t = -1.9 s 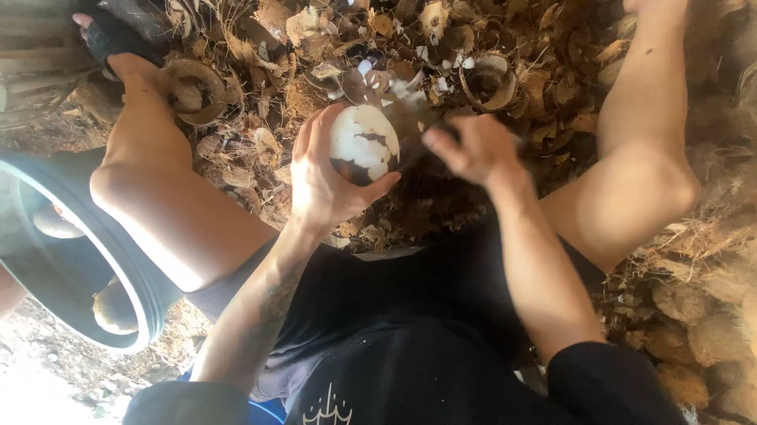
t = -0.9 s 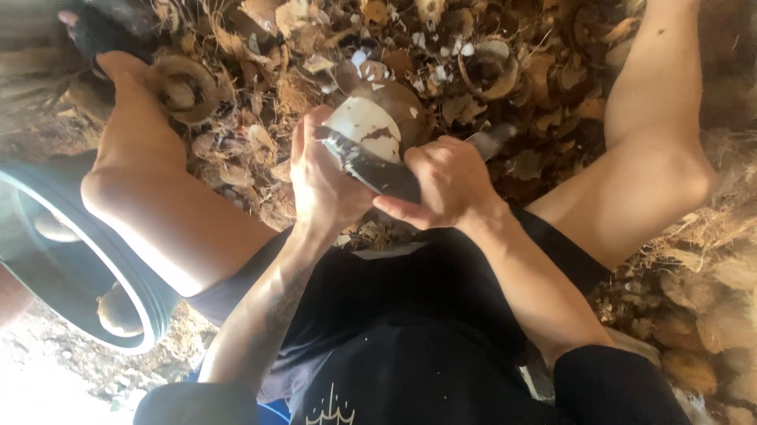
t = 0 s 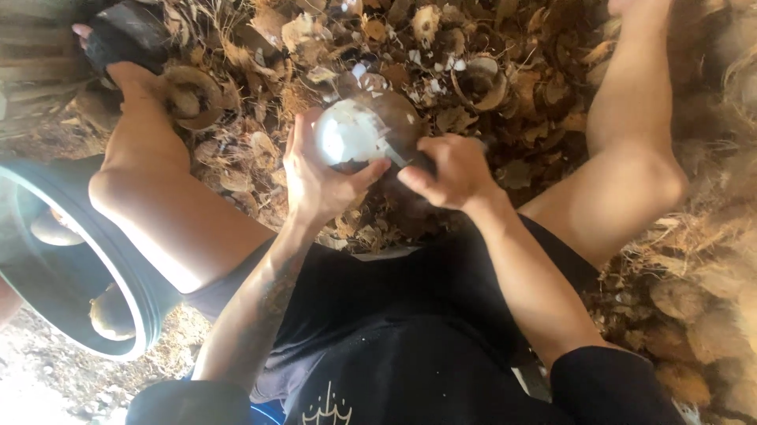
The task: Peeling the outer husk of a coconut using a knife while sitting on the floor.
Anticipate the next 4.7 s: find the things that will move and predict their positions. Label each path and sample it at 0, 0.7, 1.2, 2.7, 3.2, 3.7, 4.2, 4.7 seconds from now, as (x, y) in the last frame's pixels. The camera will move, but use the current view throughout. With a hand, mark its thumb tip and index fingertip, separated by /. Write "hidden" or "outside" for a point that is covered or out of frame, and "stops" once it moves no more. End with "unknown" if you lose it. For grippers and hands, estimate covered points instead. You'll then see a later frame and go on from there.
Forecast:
partly peeled white coconut: (351, 138) (361, 148) (363, 148) (353, 134) (358, 133) (351, 144) (353, 138) (359, 140)
dark broad-bladed knife: (400, 152) (401, 136) (408, 137) (367, 172) (378, 170) (442, 89) (368, 172) (387, 164)
left hand: (385, 155)/(332, 109) (392, 174)/(346, 117) (394, 176)/(345, 114) (382, 156)/(331, 92) (389, 160)/(339, 92) (381, 182)/(341, 101) (383, 163)/(345, 98) (386, 172)/(352, 102)
right hand: (397, 175)/(424, 171) (398, 157)/(422, 162) (408, 156)/(428, 163) (352, 203)/(390, 179) (372, 198)/(402, 166) (447, 116)/(460, 137) (363, 201)/(391, 166) (382, 192)/(411, 157)

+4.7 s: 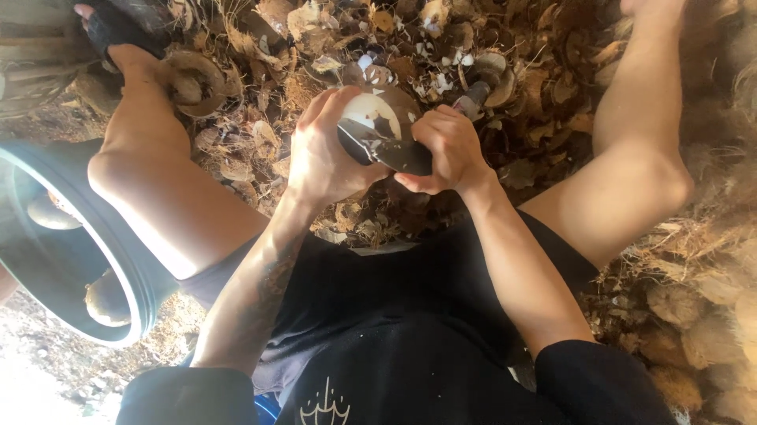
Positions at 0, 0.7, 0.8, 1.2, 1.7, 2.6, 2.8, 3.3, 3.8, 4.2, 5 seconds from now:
dark broad-bladed knife: (395, 152) (377, 162) (382, 159) (435, 103) (389, 147) (386, 145) (415, 123) (376, 162) (393, 156) (419, 96) (375, 166)
right hand: (390, 180)/(420, 146) (373, 190)/(409, 171) (378, 187)/(411, 166) (433, 125)/(453, 145) (384, 172)/(418, 168) (379, 171)/(412, 162) (411, 135)/(429, 154) (370, 187)/(405, 166) (385, 185)/(416, 152) (422, 122)/(440, 137) (371, 201)/(409, 170)

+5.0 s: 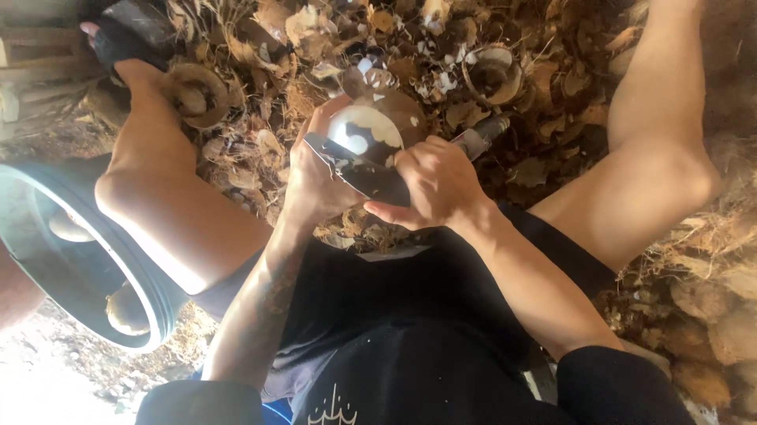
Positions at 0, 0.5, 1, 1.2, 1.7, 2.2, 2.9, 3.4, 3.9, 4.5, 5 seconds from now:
partly peeled white coconut: (363, 135) (367, 136) (358, 144) (355, 144) (359, 133) (359, 139) (354, 141) (358, 155) (357, 142) (360, 152) (361, 156)
dark broad-bladed knife: (370, 176) (379, 177) (477, 75) (417, 108) (377, 170) (395, 158) (374, 160) (417, 106) (372, 166) (377, 159) (423, 127)
left hand: (389, 163)/(349, 91) (387, 161)/(356, 98) (385, 180)/(352, 111) (385, 185)/(348, 102) (384, 178)/(349, 101) (385, 173)/(353, 104) (377, 175)/(348, 111) (379, 191)/(359, 121) (377, 179)/(359, 119) (388, 186)/(360, 120) (384, 187)/(357, 123)
right hand: (368, 212)/(406, 178) (374, 208)/(415, 178) (462, 97)/(480, 131) (414, 133)/(436, 155) (374, 198)/(412, 177) (391, 186)/(420, 165) (371, 187)/(405, 178) (424, 129)/(447, 148) (374, 196)/(407, 169) (376, 187)/(411, 175) (426, 154)/(448, 141)

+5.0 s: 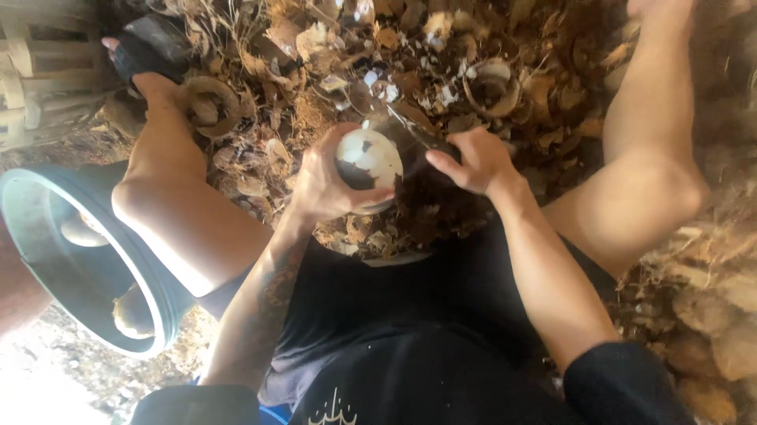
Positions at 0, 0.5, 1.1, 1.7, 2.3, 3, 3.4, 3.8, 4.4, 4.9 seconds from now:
partly peeled white coconut: (368, 163) (368, 164) (366, 163) (364, 149) (351, 157) (359, 147) (359, 151) stops
dark broad-bladed knife: (426, 137) (401, 156) (414, 141) (387, 178) (464, 97) (373, 175) (395, 168) (449, 111) (373, 182) (397, 176)
left hand: (389, 192)/(364, 131) (392, 193)/(365, 129) (390, 190)/(362, 126) (387, 186)/(360, 118) (379, 173)/(349, 124) (386, 180)/(350, 115) (389, 181)/(355, 115) (381, 184)/(342, 113) (380, 182)/(349, 116) (383, 184)/(357, 116)
right hand: (429, 163)/(449, 151) (402, 176)/(434, 178) (422, 158)/(454, 173) (385, 205)/(415, 180) (463, 114)/(483, 154) (369, 196)/(402, 185) (391, 195)/(417, 173) (441, 135)/(461, 150) (368, 215)/(408, 185) (386, 200)/(414, 171)

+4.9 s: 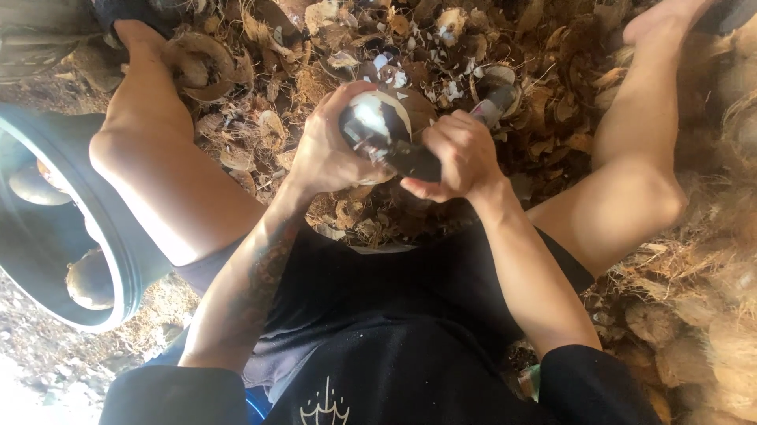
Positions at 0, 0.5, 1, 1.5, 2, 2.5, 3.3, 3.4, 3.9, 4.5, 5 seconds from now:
dark broad-bladed knife: (409, 158) (415, 145) (397, 166) (414, 127) (390, 166) (394, 162) (455, 84) (470, 85) (386, 164) (392, 167) (423, 123)
left hand: (399, 164)/(380, 89) (397, 170)/(378, 96) (389, 168)/(377, 92) (396, 177)/(378, 107) (400, 172)/(379, 92) (402, 171)/(375, 89) (395, 172)/(370, 96) (383, 166)/(355, 91) (392, 159)/(362, 85) (389, 157)/(369, 87) (399, 174)/(364, 90)
right hand: (396, 181)/(425, 156) (407, 167)/(428, 162) (390, 190)/(417, 164) (406, 147)/(432, 146) (384, 197)/(411, 166) (385, 188)/(418, 160) (461, 118)/(469, 136) (464, 113)/(476, 134) (388, 187)/(406, 181) (387, 187)/(411, 166) (426, 150)/(440, 159)

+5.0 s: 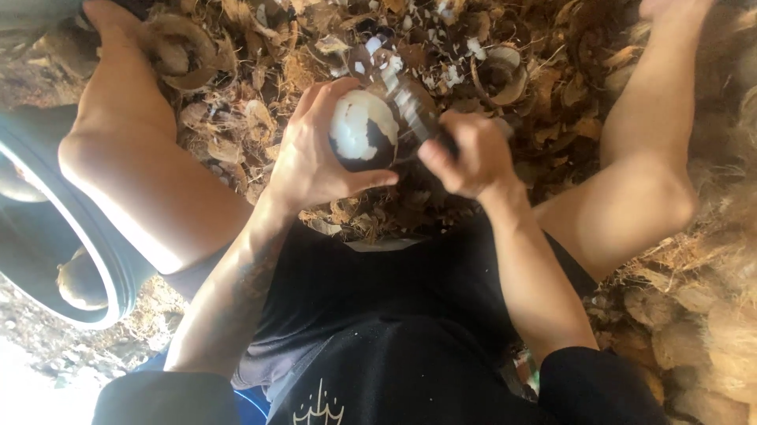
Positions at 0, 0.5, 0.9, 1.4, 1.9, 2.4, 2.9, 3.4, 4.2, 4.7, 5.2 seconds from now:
dark broad-bladed knife: (420, 117) (385, 160) (420, 115) (384, 164) (408, 145) (401, 151) (381, 162) (407, 156) (378, 153) (418, 118) (383, 157)
left hand: (394, 173)/(354, 81) (381, 168)/(368, 80) (390, 179)/(374, 98) (391, 179)/(370, 86) (389, 173)/(368, 90) (391, 162)/(348, 78) (397, 165)/(359, 76) (396, 166)/(365, 82) (395, 166)/(361, 81) (391, 176)/(365, 94) (402, 173)/(368, 90)
right hand: (422, 148)/(438, 155) (380, 187)/(402, 158) (412, 134)/(424, 137) (377, 192)/(403, 161) (397, 162)/(414, 162) (392, 178)/(408, 166) (375, 189)/(400, 161) (397, 183)/(416, 159) (369, 182)/(401, 167) (424, 141)/(433, 151) (376, 185)/(406, 172)

